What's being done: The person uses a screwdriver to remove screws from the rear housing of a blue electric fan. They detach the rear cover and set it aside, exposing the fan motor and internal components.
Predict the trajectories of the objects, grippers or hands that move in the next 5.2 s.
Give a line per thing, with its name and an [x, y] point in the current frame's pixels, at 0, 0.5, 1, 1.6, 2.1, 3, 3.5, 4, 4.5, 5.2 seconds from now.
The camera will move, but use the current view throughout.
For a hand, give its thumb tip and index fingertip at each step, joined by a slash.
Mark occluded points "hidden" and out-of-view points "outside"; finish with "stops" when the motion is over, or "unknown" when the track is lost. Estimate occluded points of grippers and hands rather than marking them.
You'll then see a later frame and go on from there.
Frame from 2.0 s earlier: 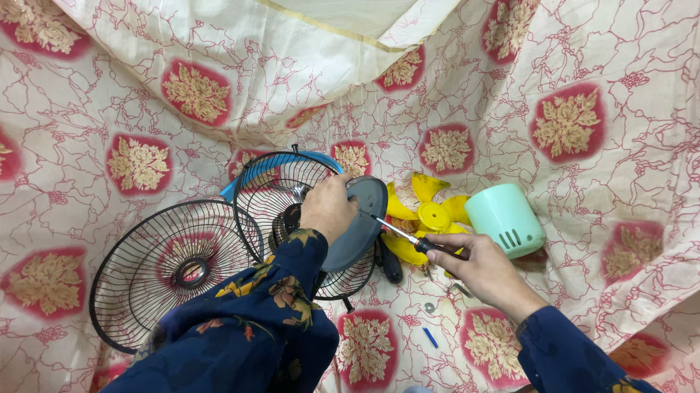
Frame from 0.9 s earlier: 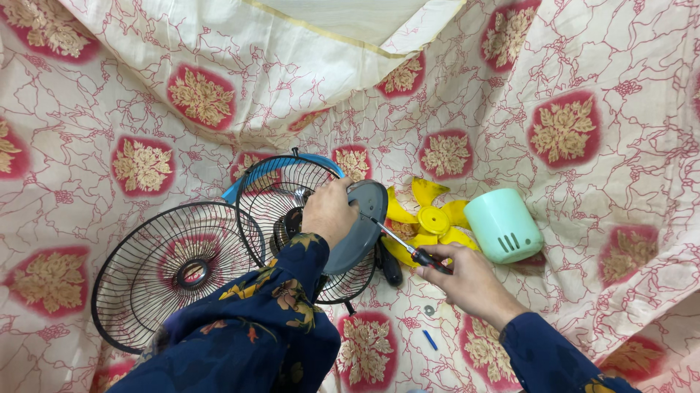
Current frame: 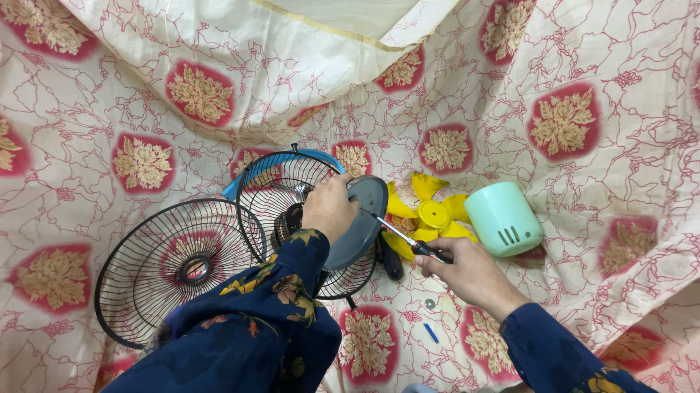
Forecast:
screwdriver with red and black handle: [419, 248] [421, 246] [418, 248] [421, 247] [420, 246] [420, 246] [431, 275] [420, 280] stops
right hand: [422, 262]/[426, 260] [427, 265]/[425, 241] [423, 257]/[422, 248] [426, 268]/[427, 235] [426, 253]/[420, 238] [424, 257]/[419, 233] [430, 303]/[433, 279] [398, 232]/[411, 233] [366, 209]/[361, 221] [365, 212]/[369, 208]

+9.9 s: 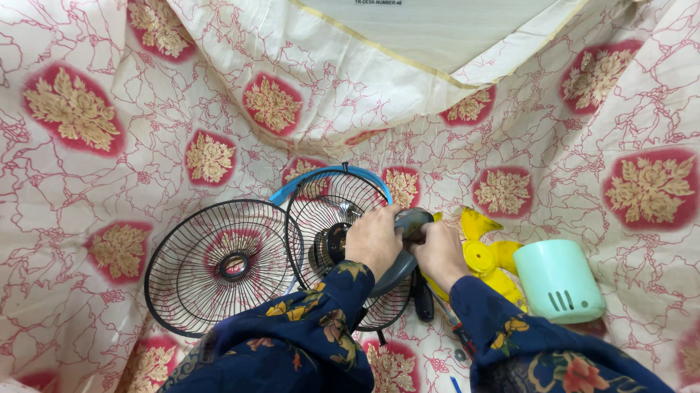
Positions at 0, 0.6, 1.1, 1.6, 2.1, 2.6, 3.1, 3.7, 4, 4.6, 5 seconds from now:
right hand: [409, 245]/[414, 239] [416, 240]/[408, 248] [414, 248]/[418, 241] [417, 241]/[413, 246] [418, 246]/[419, 242] [414, 249]/[415, 243] [412, 248]/[414, 259] [404, 251]/[409, 254] [414, 242]/[411, 254] [413, 252]/[417, 244] [414, 240]/[406, 256]

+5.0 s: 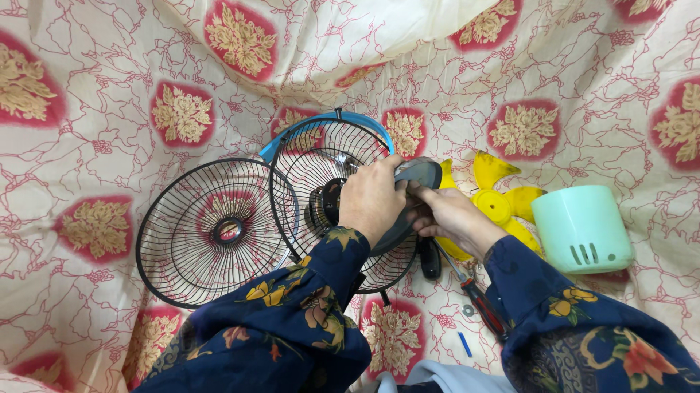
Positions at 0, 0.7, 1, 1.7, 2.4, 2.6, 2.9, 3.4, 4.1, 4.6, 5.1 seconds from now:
screwdriver with red and black handle: [468, 286] [468, 286] [468, 286] [468, 286] [468, 286] [486, 289] [511, 278] [475, 247] [471, 244] [471, 240] [485, 237]
blue fan body with grey plate and black grille: [365, 203] [367, 202] [367, 203] [370, 208] [374, 215] [369, 211] [362, 208] [375, 211] stops
left hand: [405, 182]/[400, 165] [404, 183]/[399, 166] [405, 183]/[399, 166] [399, 203]/[403, 173] [387, 210]/[376, 193] [382, 190]/[372, 184] [381, 175]/[367, 170] [388, 197]/[375, 184] [412, 180]/[399, 162] [402, 181]/[395, 157] [402, 185]/[396, 171]
right hand: [417, 189]/[409, 206] [416, 206]/[418, 205] [421, 208]/[426, 204] [491, 229]/[487, 220] [496, 275]/[500, 261] [482, 311]/[491, 283] [503, 285]/[510, 279] [470, 252]/[468, 242] [467, 250]/[467, 239] [469, 248]/[467, 239] [484, 231]/[481, 249]

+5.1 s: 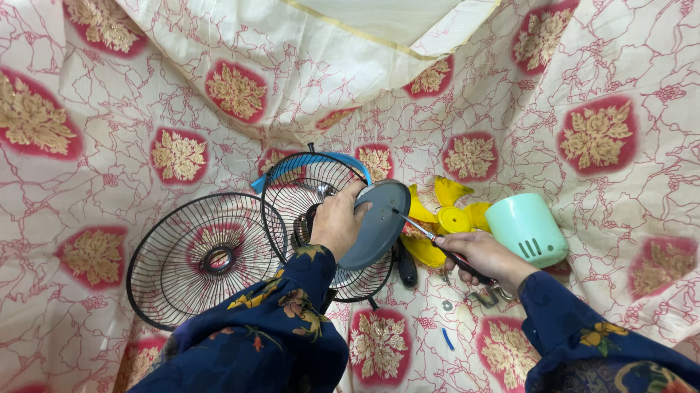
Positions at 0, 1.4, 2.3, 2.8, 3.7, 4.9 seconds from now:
right hand: [441, 240]/[440, 256] [457, 245]/[445, 239] [454, 241]/[438, 231] [452, 240]/[445, 255] [458, 237]/[446, 243] [451, 254]/[451, 227]

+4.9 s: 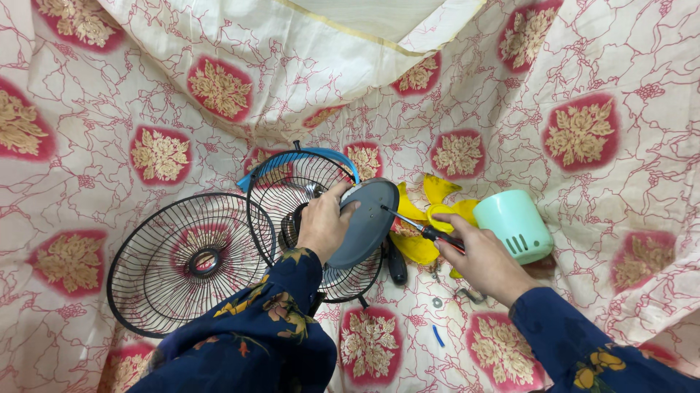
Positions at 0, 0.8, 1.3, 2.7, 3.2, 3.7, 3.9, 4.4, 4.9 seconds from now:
screwdriver with red and black handle: [430, 233] [427, 229] [422, 228] [408, 229] [402, 235] [399, 237] [403, 235] [402, 238] [410, 233]
blue fan body with grey plate and black grille: [330, 225] [332, 220] [327, 209] [312, 221] stops
left hand: [357, 203]/[351, 191] [357, 201]/[351, 188] [351, 190]/[344, 183] stops
right hand: [442, 246]/[441, 219] [435, 246]/[432, 223] [437, 233]/[425, 238] [416, 243]/[415, 222] [420, 251]/[411, 238] [402, 243]/[400, 239] [413, 245]/[403, 232] [404, 246]/[398, 241] [415, 247]/[411, 221]

